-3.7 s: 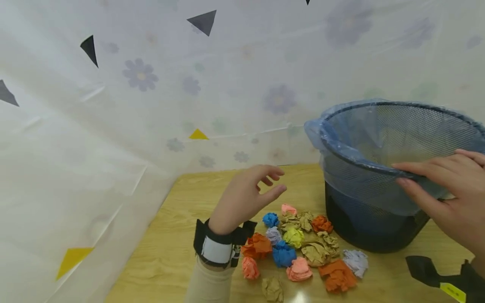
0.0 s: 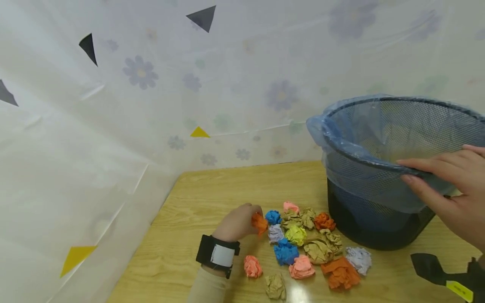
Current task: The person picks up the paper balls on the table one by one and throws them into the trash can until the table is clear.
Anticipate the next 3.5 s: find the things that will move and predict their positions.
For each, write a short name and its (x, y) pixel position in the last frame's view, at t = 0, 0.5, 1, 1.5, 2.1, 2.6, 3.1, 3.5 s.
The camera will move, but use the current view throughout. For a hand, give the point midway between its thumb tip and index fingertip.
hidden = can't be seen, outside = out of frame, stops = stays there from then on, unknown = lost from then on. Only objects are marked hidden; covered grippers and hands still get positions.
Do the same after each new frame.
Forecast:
crumpled orange paper ball: (258, 223) (262, 214) (271, 207) (283, 199) (302, 185) (314, 175) (342, 154) hidden
left hand: (264, 225) (268, 214) (276, 208) (286, 201) (304, 186) (320, 178) (346, 155) unknown

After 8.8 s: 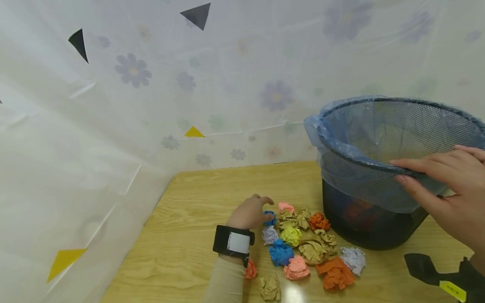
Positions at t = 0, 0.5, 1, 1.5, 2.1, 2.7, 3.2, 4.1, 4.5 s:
crumpled blue paper ball: (270, 219) (269, 217) (269, 216) (269, 215) (267, 199) (272, 186) (278, 177) (343, 117) hidden
left hand: (277, 212) (278, 216) (277, 218) (276, 219) (274, 200) (280, 187) (287, 179) (353, 124) unknown

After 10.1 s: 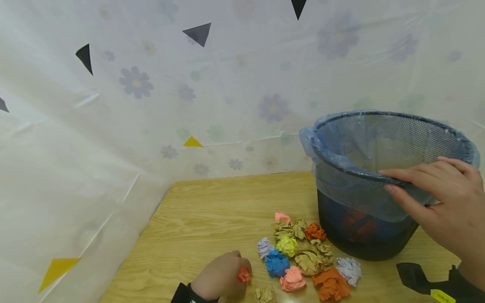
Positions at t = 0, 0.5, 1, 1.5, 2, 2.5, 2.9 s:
crumpled coral pink paper ball: (244, 274) (256, 254) (282, 227) (304, 216) (323, 201) (339, 176) hidden
left hand: (249, 282) (268, 256) (294, 227) (317, 216) (333, 203) (348, 179) unknown

